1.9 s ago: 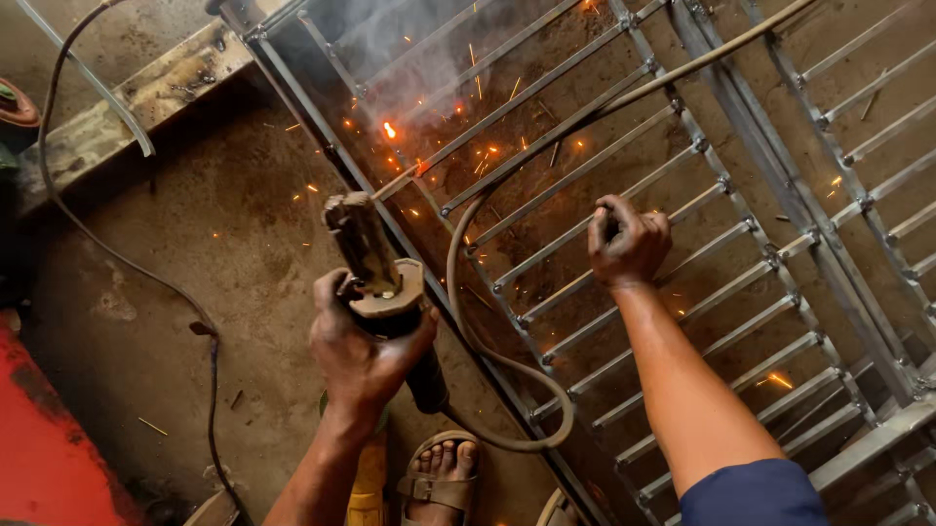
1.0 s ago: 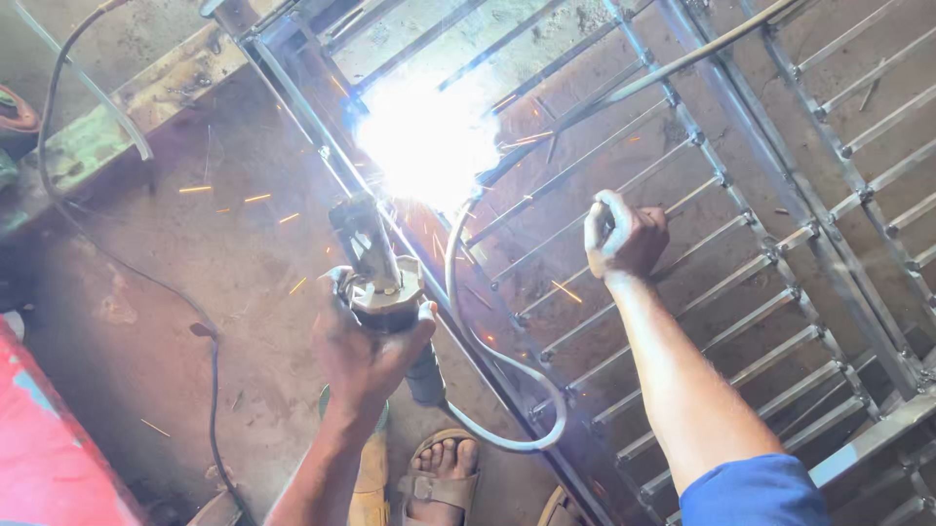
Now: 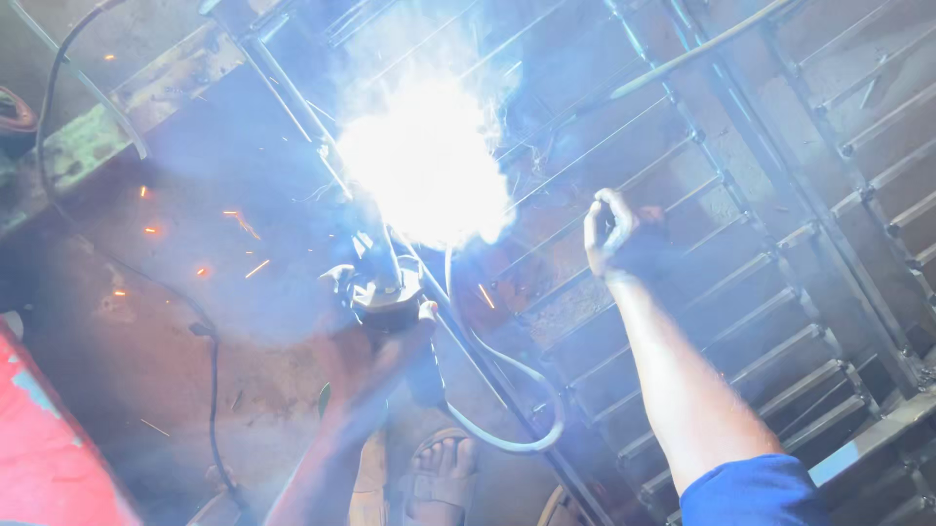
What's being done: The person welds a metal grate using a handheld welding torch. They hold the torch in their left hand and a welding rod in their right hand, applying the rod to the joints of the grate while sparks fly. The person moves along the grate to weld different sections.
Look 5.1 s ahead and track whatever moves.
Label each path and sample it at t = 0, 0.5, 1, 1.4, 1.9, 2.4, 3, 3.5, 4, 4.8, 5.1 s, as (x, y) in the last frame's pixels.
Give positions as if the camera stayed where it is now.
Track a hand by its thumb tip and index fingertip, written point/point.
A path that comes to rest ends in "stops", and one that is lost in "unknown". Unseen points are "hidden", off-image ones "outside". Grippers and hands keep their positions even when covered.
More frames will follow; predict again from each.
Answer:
black welding electrode holder: (386, 300) (392, 303) (393, 302) (337, 356) (383, 381) (405, 342) (407, 333) (405, 332) (407, 333) stops
grey welding cable: (450, 263) (450, 263) (450, 263) (450, 263) (634, 381) (650, 442) (655, 452) stops
left hand: (434, 318)/(374, 283) (428, 310)/(369, 274) (434, 315)/(367, 277) (398, 363)/(315, 328) (430, 396)/(347, 355) (441, 347)/(387, 315) (443, 339)/(386, 306) (445, 348)/(386, 308) (445, 350)/(399, 312) stops
right hand: (596, 207)/(596, 200) (593, 207)/(596, 200) (595, 205)/(595, 200) (463, 270)/(488, 262) (657, 311)/(642, 314) (693, 366)/(696, 344) (686, 372)/(683, 350) stops

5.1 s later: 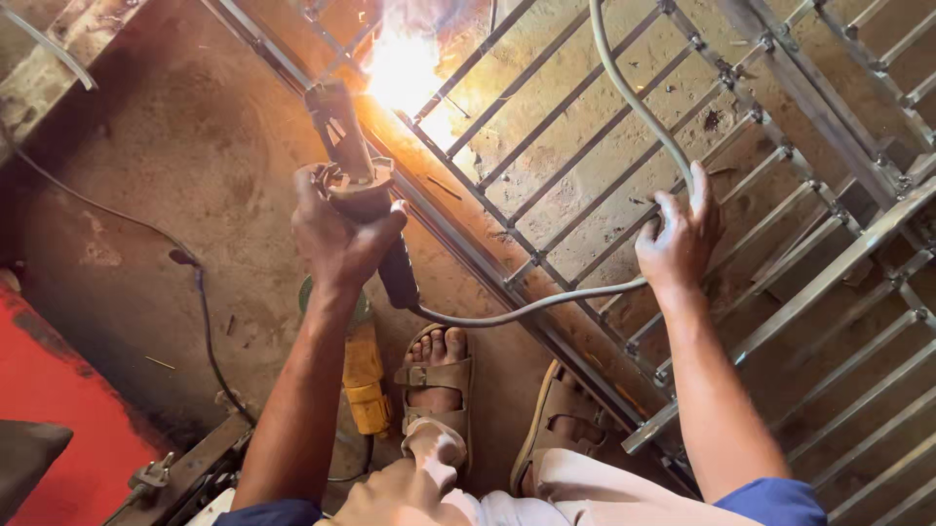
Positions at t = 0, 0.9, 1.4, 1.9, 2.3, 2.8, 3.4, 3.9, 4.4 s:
black welding electrode holder: (361, 193) (383, 221) (390, 223) (390, 225) (390, 224) (404, 243) (419, 255) stops
left hand: (396, 203)/(341, 171) (421, 235)/(361, 197) (425, 239)/(367, 196) (423, 233)/(365, 195) (425, 236)/(363, 197) (435, 258)/(379, 213) (450, 270)/(395, 227) stops

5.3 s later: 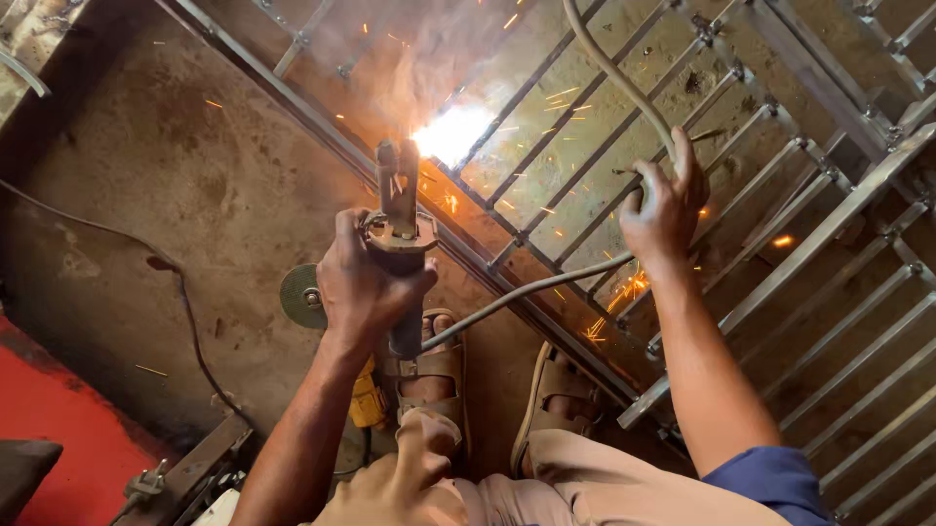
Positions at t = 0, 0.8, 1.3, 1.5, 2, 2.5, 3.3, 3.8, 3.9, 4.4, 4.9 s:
black welding electrode holder: (401, 245) (262, 165) (266, 167) (265, 166) (270, 167) (271, 163) (279, 166) (279, 166) (280, 165) (283, 167) (295, 134)
left hand: (432, 260)/(373, 217) (298, 162)/(224, 145) (304, 169)/(232, 154) (303, 169)/(232, 151) (307, 166)/(235, 149) (314, 174)/(247, 149) (322, 186)/(293, 163) (320, 174)/(249, 153) (318, 172)/(251, 152) (316, 176)/(252, 158) (324, 132)/(255, 109)

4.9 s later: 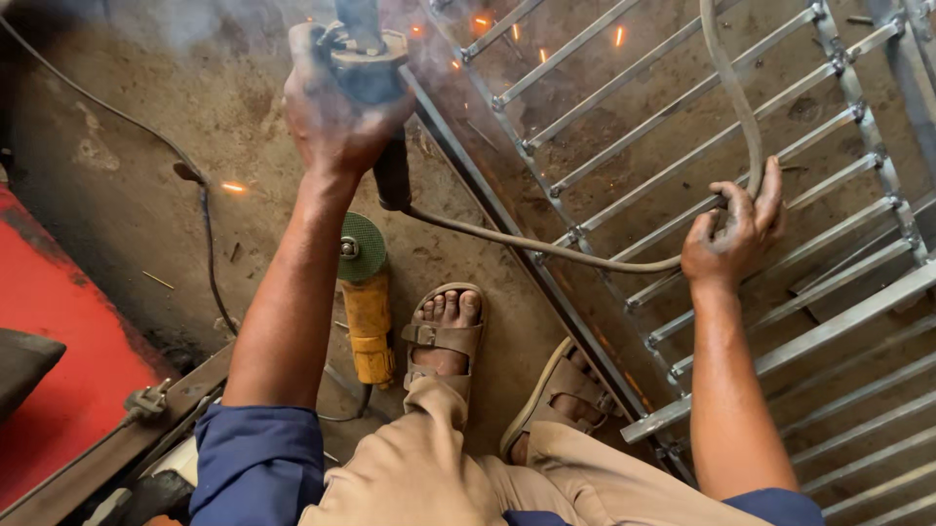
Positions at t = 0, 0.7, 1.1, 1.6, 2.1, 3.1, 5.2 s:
black welding electrode holder: (371, 70) (371, 66) (376, 68) (377, 71) (379, 75) (239, 118) (178, 135)
left hand: (403, 75)/(334, 32) (408, 90)/(340, 38) (409, 93)/(346, 39) (408, 95)/(340, 40) (411, 96)/(345, 35) (290, 113)/(212, 98) (257, 155)/(218, 116)
right hand: (711, 212)/(712, 192) (713, 212)/(716, 189) (714, 211)/(714, 189) (713, 212)/(713, 189) (711, 212)/(714, 188) (724, 215)/(719, 184) (768, 309)/(771, 295)

